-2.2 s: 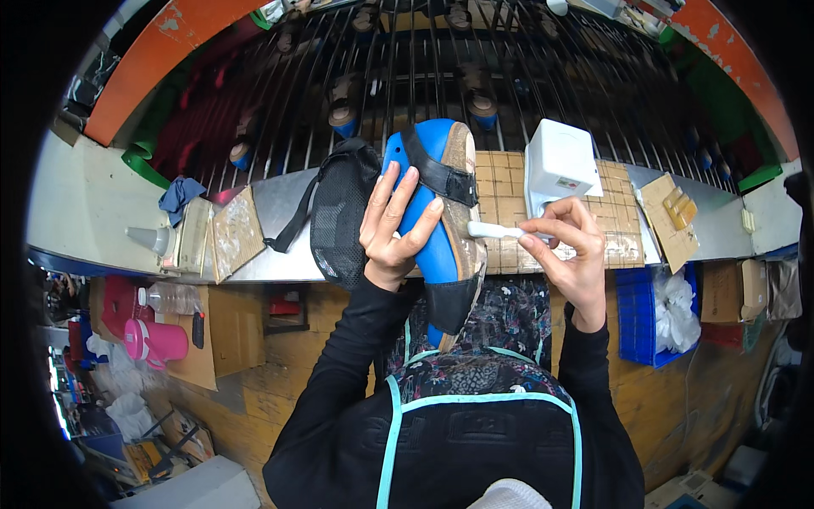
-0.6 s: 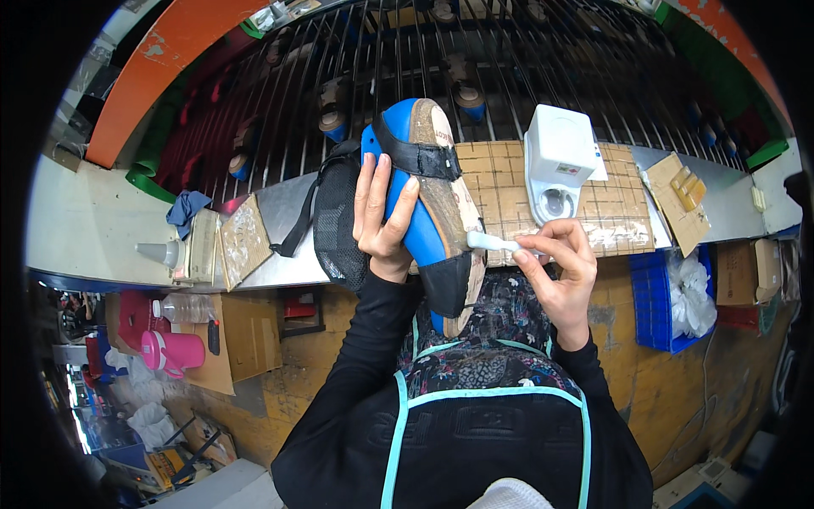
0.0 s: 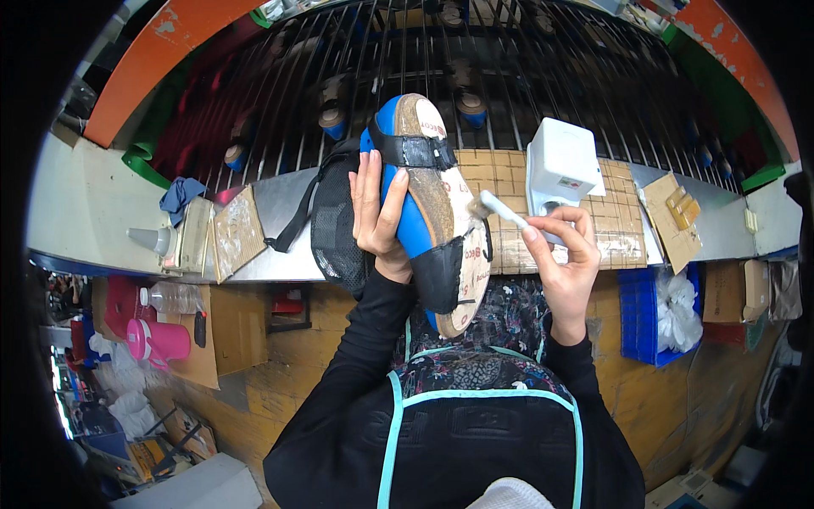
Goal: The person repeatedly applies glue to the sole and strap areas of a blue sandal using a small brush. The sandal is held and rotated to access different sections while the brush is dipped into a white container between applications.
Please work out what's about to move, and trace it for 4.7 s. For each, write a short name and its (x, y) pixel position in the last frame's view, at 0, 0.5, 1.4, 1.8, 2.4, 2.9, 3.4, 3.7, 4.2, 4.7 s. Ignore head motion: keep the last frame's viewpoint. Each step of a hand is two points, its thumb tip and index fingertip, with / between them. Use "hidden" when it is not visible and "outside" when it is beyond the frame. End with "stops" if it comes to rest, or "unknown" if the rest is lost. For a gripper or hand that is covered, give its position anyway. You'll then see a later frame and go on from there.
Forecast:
black-strapped sandal on blue last: (435, 210) (430, 205) (433, 194) (444, 186) (433, 188) (431, 186) (460, 185) (469, 189) (490, 213) (494, 232)
small white glue brush: (511, 215) (498, 253) (507, 245) (523, 220) (503, 241) (502, 232) (518, 222) (516, 199) (526, 204) (534, 214)
left hand: (435, 192)/(396, 170) (429, 191)/(407, 164) (423, 176)/(409, 146) (434, 172)/(421, 138) (421, 180)/(405, 143) (418, 180)/(404, 142) (449, 184)/(435, 143) (464, 213)/(453, 167) (485, 277)/(489, 222) (488, 309)/(503, 262)
right hand: (523, 234)/(526, 223) (506, 267)/(510, 251) (515, 256)/(523, 242) (528, 231)/(535, 220) (510, 254)/(515, 241) (511, 243)/(517, 227) (516, 232)/(524, 217) (519, 211)/(524, 195) (526, 213)/(530, 199) (532, 220)/(534, 204)

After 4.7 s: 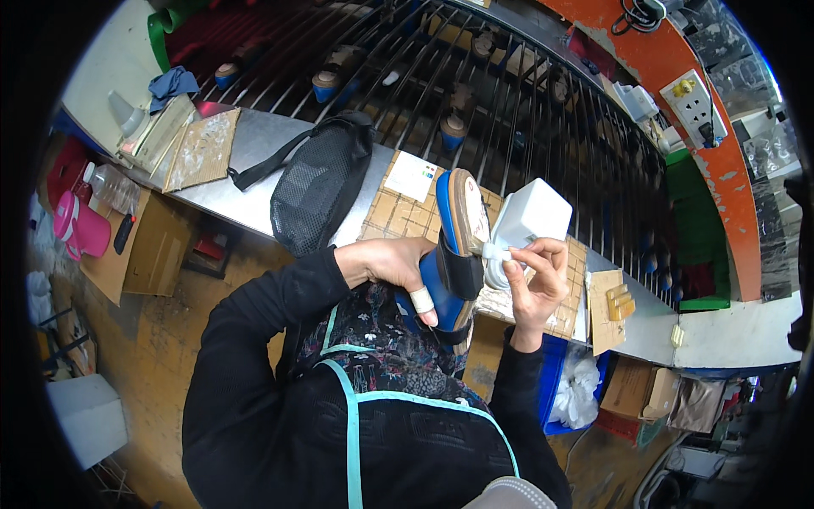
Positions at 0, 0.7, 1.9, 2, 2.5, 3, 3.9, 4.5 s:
black-strapped sandal on blue last: (458, 257) (425, 244) (452, 250) (454, 250) (435, 254) (442, 253) (439, 252) (427, 259)
small white glue brush: (505, 256) (526, 286) (500, 267) (493, 265) (482, 234) (491, 241) (472, 275) (473, 250)
left hand: (428, 326)/(452, 288) (403, 269)/(439, 230) (438, 223)/(454, 232) (442, 235)/(452, 237) (433, 264)/(439, 242) (439, 248)/(445, 243) (428, 223)/(444, 221) (421, 238)/(429, 227)
right hand: (500, 261)/(510, 248) (532, 299)/(536, 296) (510, 278)/(522, 268) (501, 278)/(511, 266) (491, 251)/(500, 241) (497, 254)/(510, 243) (481, 285)/(488, 276) (477, 270)/(489, 260)

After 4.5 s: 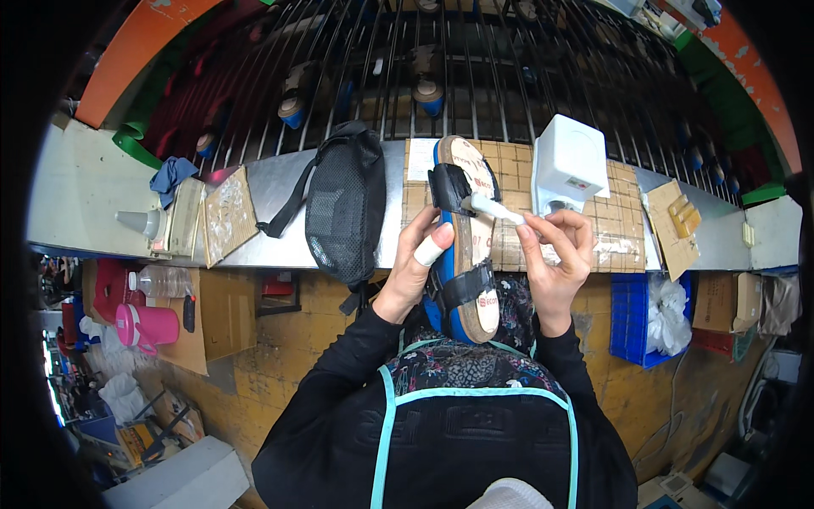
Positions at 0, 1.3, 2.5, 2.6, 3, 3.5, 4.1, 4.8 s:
black-strapped sandal on blue last: (463, 239) (459, 216) (438, 225) (438, 223) (448, 227) (453, 259) (461, 264) (470, 220)
small white glue brush: (506, 214) (509, 266) (505, 259) (507, 260) (518, 262) (494, 262) (515, 233) (532, 149)
left hand: (446, 224)/(457, 204) (440, 190)/(449, 178) (433, 210)/(421, 184) (429, 206)/(426, 183) (427, 183)/(450, 183) (444, 211)/(491, 230) (443, 218)/(493, 234) (428, 215)/(465, 195)
right hand: (517, 233)/(525, 219) (521, 268)/(527, 253) (516, 268)/(523, 254) (516, 271)/(522, 256) (522, 270)/(528, 252) (506, 261)/(506, 245) (532, 247)/(536, 228) (547, 171)/(557, 158)

